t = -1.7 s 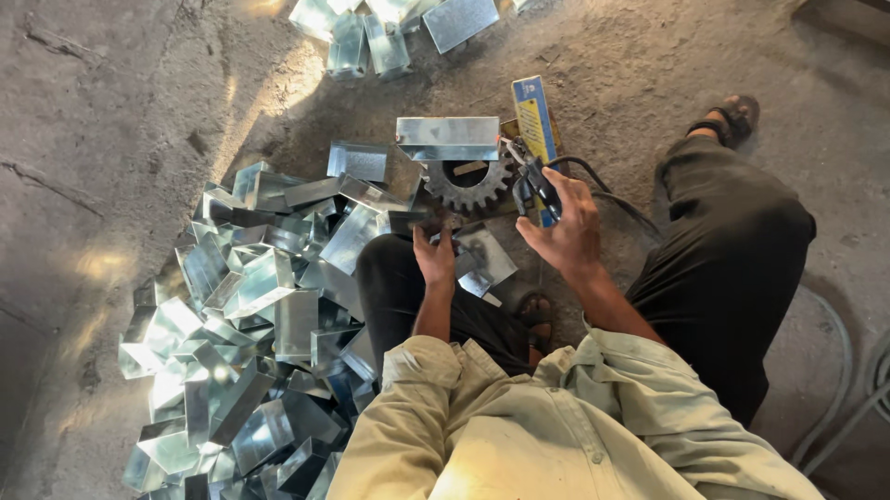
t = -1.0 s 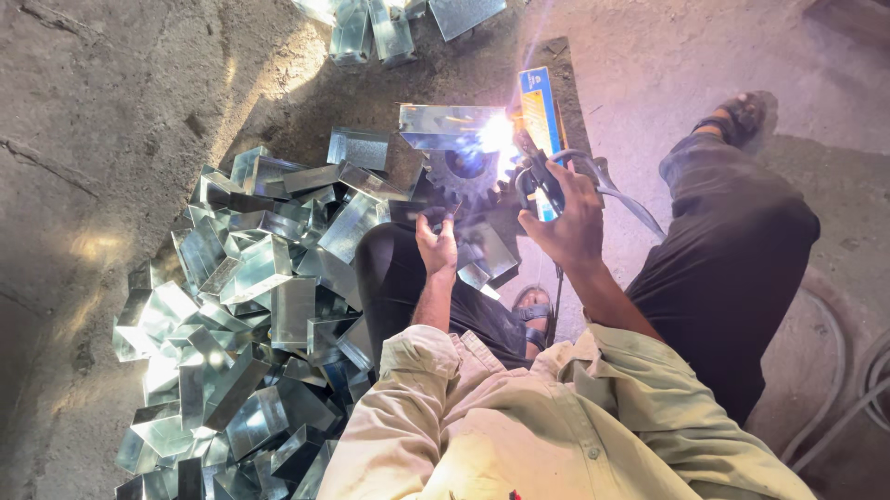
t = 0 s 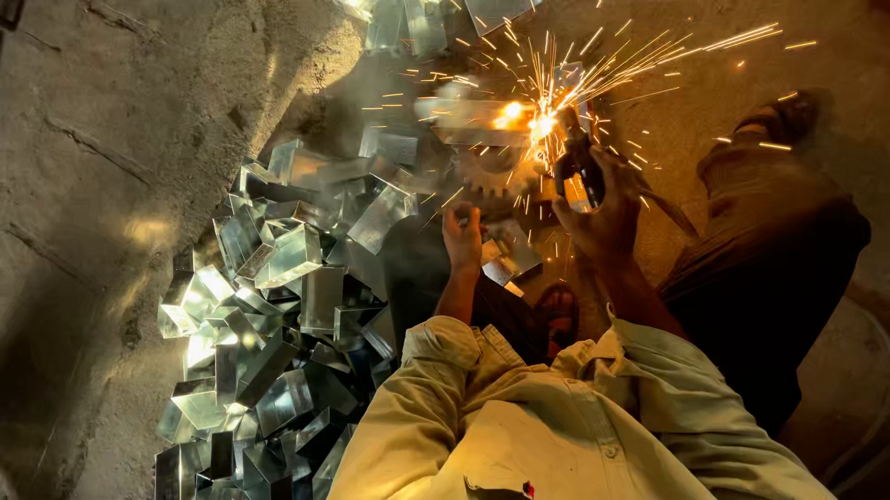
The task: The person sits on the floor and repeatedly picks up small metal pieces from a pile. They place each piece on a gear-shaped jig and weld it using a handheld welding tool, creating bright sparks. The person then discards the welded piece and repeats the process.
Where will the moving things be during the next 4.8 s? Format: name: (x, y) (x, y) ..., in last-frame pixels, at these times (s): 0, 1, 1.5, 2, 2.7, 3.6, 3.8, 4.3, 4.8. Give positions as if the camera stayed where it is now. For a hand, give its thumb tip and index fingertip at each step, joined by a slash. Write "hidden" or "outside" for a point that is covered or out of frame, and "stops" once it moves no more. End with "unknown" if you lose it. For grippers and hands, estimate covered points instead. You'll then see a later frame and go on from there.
black welding electrode holder: (580, 156) (598, 151) (581, 155) (584, 169) (595, 167) (596, 177) (593, 176) (588, 178) (581, 174)
folded sheet metal box: (470, 121) (469, 85) (468, 69) (444, 137) stops
folded sheet metal box: hidden hidden hidden hidden hidden (347, 292) (311, 173) (506, 141) (495, 135)
left hand: (476, 209)/(469, 204) (465, 55)/(465, 52) (431, 174)/(428, 154) (466, 347)/(446, 317) (342, 357)/(309, 355) (329, 285)/(312, 275) (313, 207)/(305, 195) (495, 136)/(507, 108) (481, 197)/(489, 158)
right hand: (559, 197)/(587, 151) (575, 187)/(613, 147) (561, 191)/(597, 146) (564, 196)/(595, 158) (587, 206)/(605, 169) (574, 209)/(609, 166) (573, 209)/(610, 166) (567, 207)/(604, 163) (564, 207)/(593, 159)

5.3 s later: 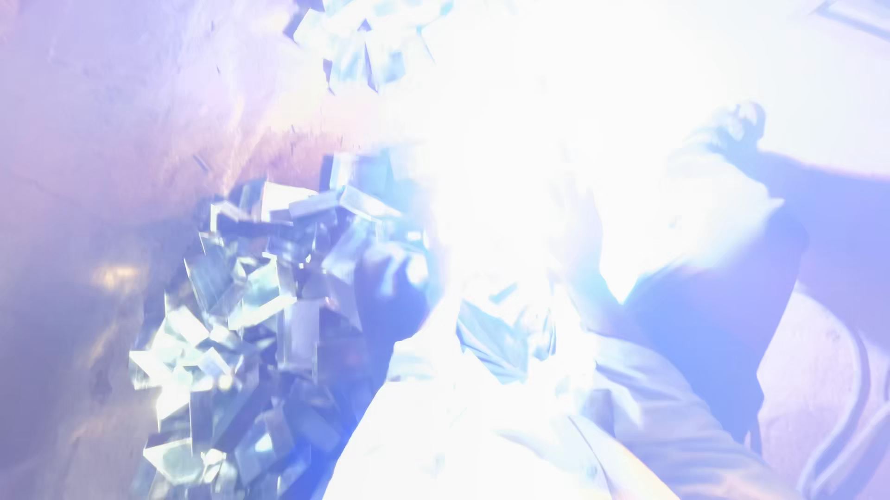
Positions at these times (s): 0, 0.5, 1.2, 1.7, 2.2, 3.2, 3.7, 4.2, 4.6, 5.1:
black welding electrode holder: (542, 188) (540, 188) (549, 180) (556, 174) (558, 173) (543, 185) (539, 190) (540, 194) (543, 196) (555, 178)
folded sheet metal box: (458, 156) (456, 156) (463, 156) (467, 155) (478, 163) (467, 160) (457, 160) stops
left hand: (471, 238)/(466, 210) (457, 246)/(447, 221) (460, 240)/(453, 222) (459, 177)/(442, 135) (467, 165)/(440, 153) (451, 154)/(458, 136) (453, 234)/(451, 219) (449, 235)/(447, 223) (452, 236)/(447, 223) (467, 194)/(448, 162)
right hand: (526, 223)/(551, 172) (528, 221)/(551, 174) (525, 219)/(547, 177) (538, 206)/(570, 161) (539, 205)/(571, 160) (527, 217)/(557, 173) (526, 222)/(552, 179) (526, 223)/(553, 180) (523, 228)/(554, 184) (534, 212)/(567, 170)

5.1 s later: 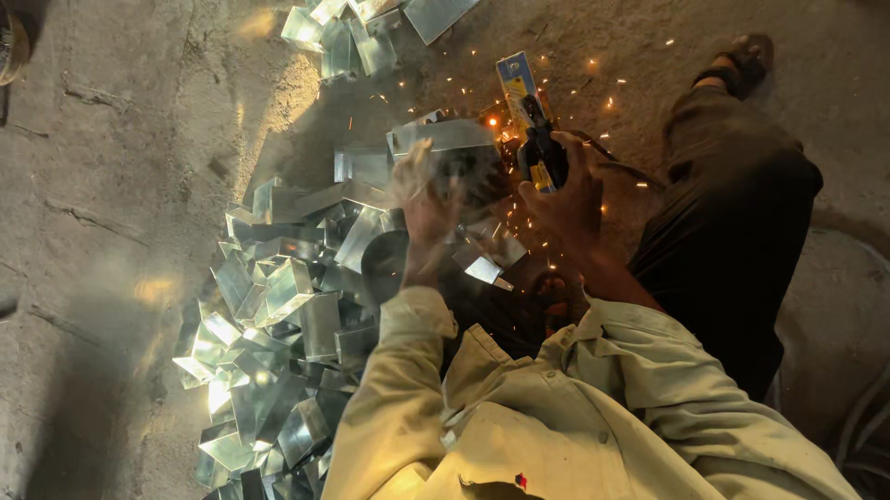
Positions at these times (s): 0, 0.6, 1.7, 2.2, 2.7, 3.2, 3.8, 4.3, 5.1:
black welding electrode holder: (542, 147) (542, 150) (526, 161) (525, 164) (523, 166) (523, 166) (534, 152) (543, 141) (534, 145)
left hand: (459, 175)/(434, 144) (470, 166)/(463, 160) (447, 174)/(443, 144) (457, 185)/(445, 157) (452, 184)/(434, 159) (437, 188)/(411, 168) (437, 184)/(416, 173) (443, 156)/(451, 151) (447, 134)/(454, 125)
right hand: (526, 185)/(555, 137) (528, 183)/(556, 135) (519, 195)/(535, 146) (518, 196)/(535, 145) (520, 196)/(531, 148) (521, 197)/(535, 147) (519, 197)/(533, 151) (534, 177)/(551, 128) (527, 179)/(546, 133)

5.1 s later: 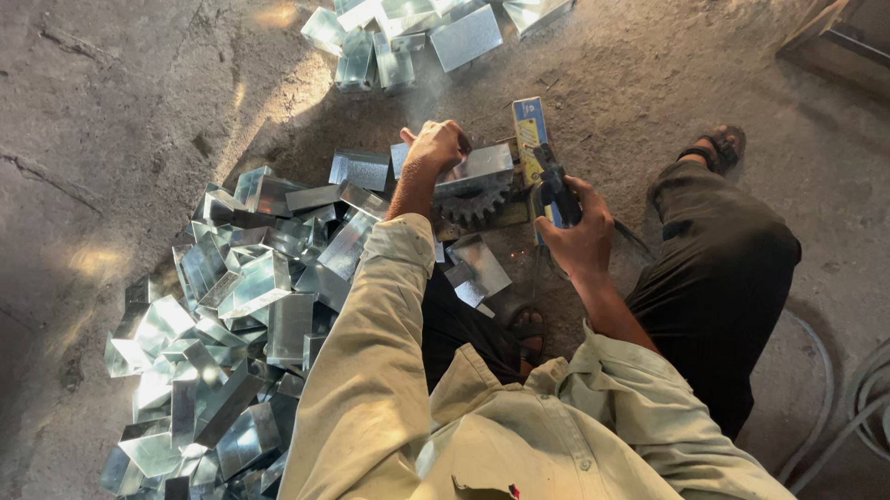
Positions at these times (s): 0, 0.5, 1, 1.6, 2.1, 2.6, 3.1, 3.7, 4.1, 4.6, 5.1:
black welding electrode holder: (555, 187) (542, 184) (539, 189) (536, 191) (551, 179) (556, 178) (558, 176) (538, 200) (543, 196) stops
folded sheet metal box: hidden hidden hidden hidden hidden hidden hidden (280, 340) (286, 340) (316, 235) (455, 173)
left hand: (461, 159)/(468, 152) (471, 234)/(470, 222) (460, 230)/(453, 219) (454, 229)/(454, 218) (459, 221)/(454, 204) (459, 183)/(463, 159) (399, 103)/(367, 54) (340, 360)/(303, 342) (324, 362)/(304, 355) (302, 280)/(272, 257) (426, 185)/(409, 167)
right hand: (542, 218)/(568, 179) (531, 215)/(555, 172) (527, 219)/(550, 177) (526, 219)/(548, 179) (536, 209)/(565, 168) (539, 206)/(572, 167) (536, 207)/(568, 174) (522, 221)/(546, 187) (528, 218)/(552, 183) (530, 223)/(557, 186) (532, 221)/(561, 183)

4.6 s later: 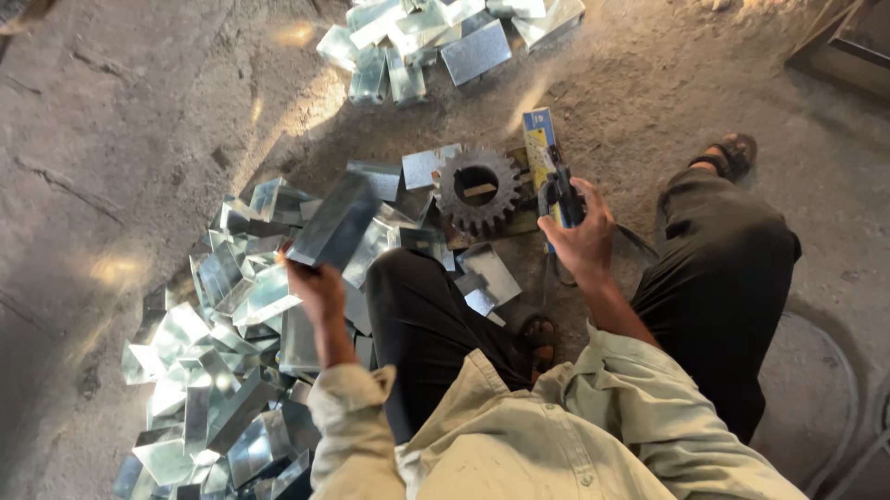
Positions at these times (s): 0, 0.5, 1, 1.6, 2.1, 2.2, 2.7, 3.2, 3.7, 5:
black welding electrode holder: (560, 190) (567, 186) (555, 190) (551, 196) (553, 194) (554, 194) (549, 198) (553, 198) (547, 204) (543, 201)
folded sheet metal box: (335, 222) (471, 168) (473, 163) (473, 171) stops
left hand: (319, 267)/(291, 243) (442, 179)/(426, 161) (445, 177)/(419, 157) (445, 228)/(433, 217) (438, 225)/(429, 215) stops
right hand: (547, 213)/(575, 177) (550, 210)/(580, 173) (542, 216)/(566, 179) (540, 227)/(563, 183) (540, 227)/(567, 185) (541, 225)/(567, 183) (538, 228)/(562, 186) (541, 223)/(565, 187) (538, 232)/(563, 190) (533, 231)/(557, 191)

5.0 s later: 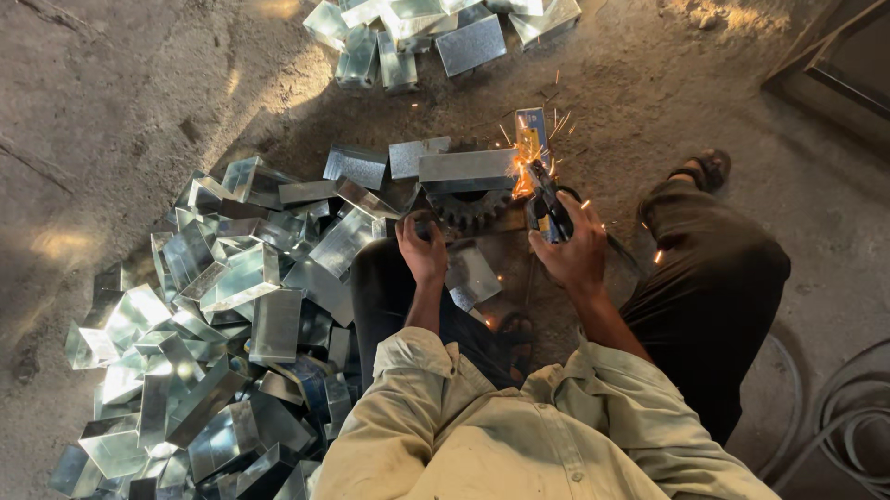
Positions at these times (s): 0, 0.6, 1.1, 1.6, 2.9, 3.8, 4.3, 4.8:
black welding electrode holder: (547, 203) (552, 212) (570, 193) (574, 190) (567, 186) (548, 193) stops
folded sheet metal box: (467, 171) (467, 171) (467, 171) (476, 171) (451, 157) (472, 163) stops
left hand: (431, 223)/(423, 213) (432, 222)/(427, 211) (432, 217)/(407, 204) (467, 185)/(465, 151) (442, 187)/(467, 153) (474, 246)/(464, 225) (466, 238)/(458, 227) (465, 238)/(459, 228)
right hand: (535, 233)/(561, 193) (535, 237)/(555, 197) (552, 222)/(582, 188) (552, 217)/(584, 182) (548, 217)/(582, 183) (531, 222)/(563, 186) stops

